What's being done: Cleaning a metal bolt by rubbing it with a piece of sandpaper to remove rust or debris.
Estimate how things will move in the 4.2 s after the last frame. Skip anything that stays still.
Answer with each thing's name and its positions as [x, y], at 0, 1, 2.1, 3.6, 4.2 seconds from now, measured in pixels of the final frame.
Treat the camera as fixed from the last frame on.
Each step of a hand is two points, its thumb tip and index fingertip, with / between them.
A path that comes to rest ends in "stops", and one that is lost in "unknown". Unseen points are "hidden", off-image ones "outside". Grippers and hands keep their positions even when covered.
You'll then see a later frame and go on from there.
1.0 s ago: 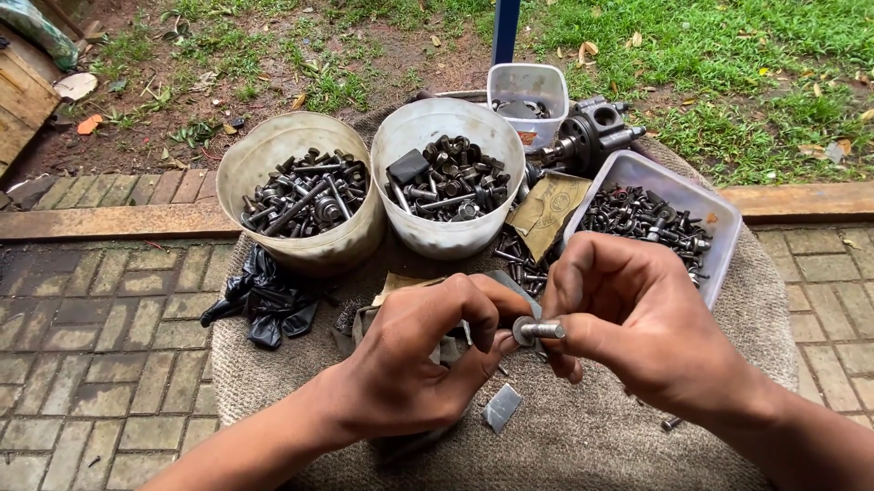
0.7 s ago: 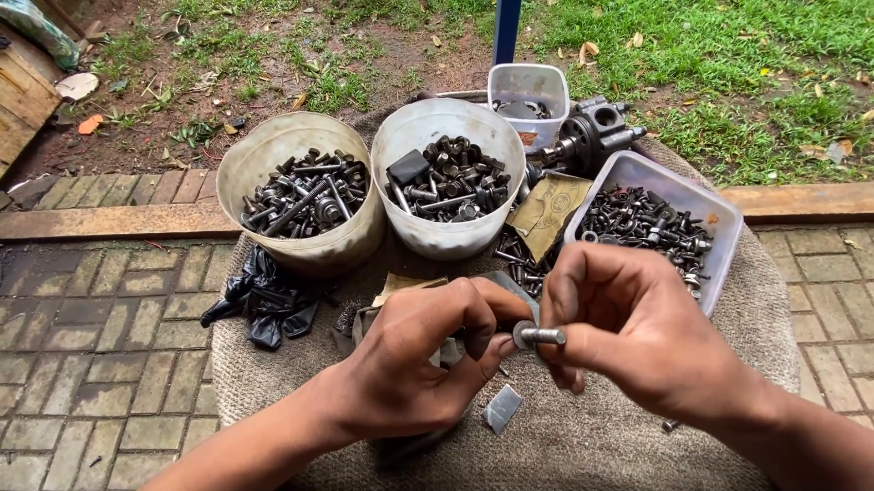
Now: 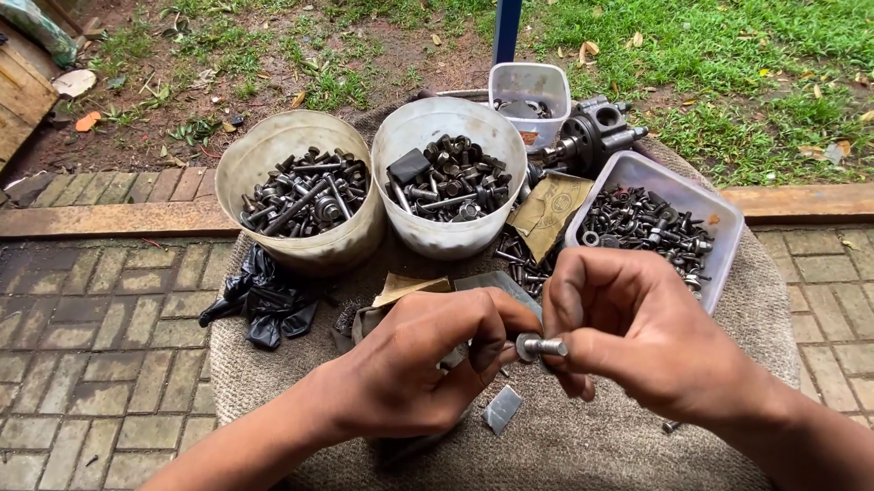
silver metal bolt: [541, 348] [514, 308] [500, 290] [531, 320] [502, 283]
small piece of sandpaper: [545, 360] [543, 279] [529, 281] [535, 329] [516, 290]
left hand: [507, 352]/[483, 354] [487, 326]/[504, 333] [489, 293]/[506, 270] [513, 321]/[522, 305] [494, 301]/[504, 278]
right hand: [537, 344]/[572, 331] [541, 285]/[548, 273] [533, 287]/[529, 275] [521, 318]/[540, 307] [519, 312]/[520, 284]

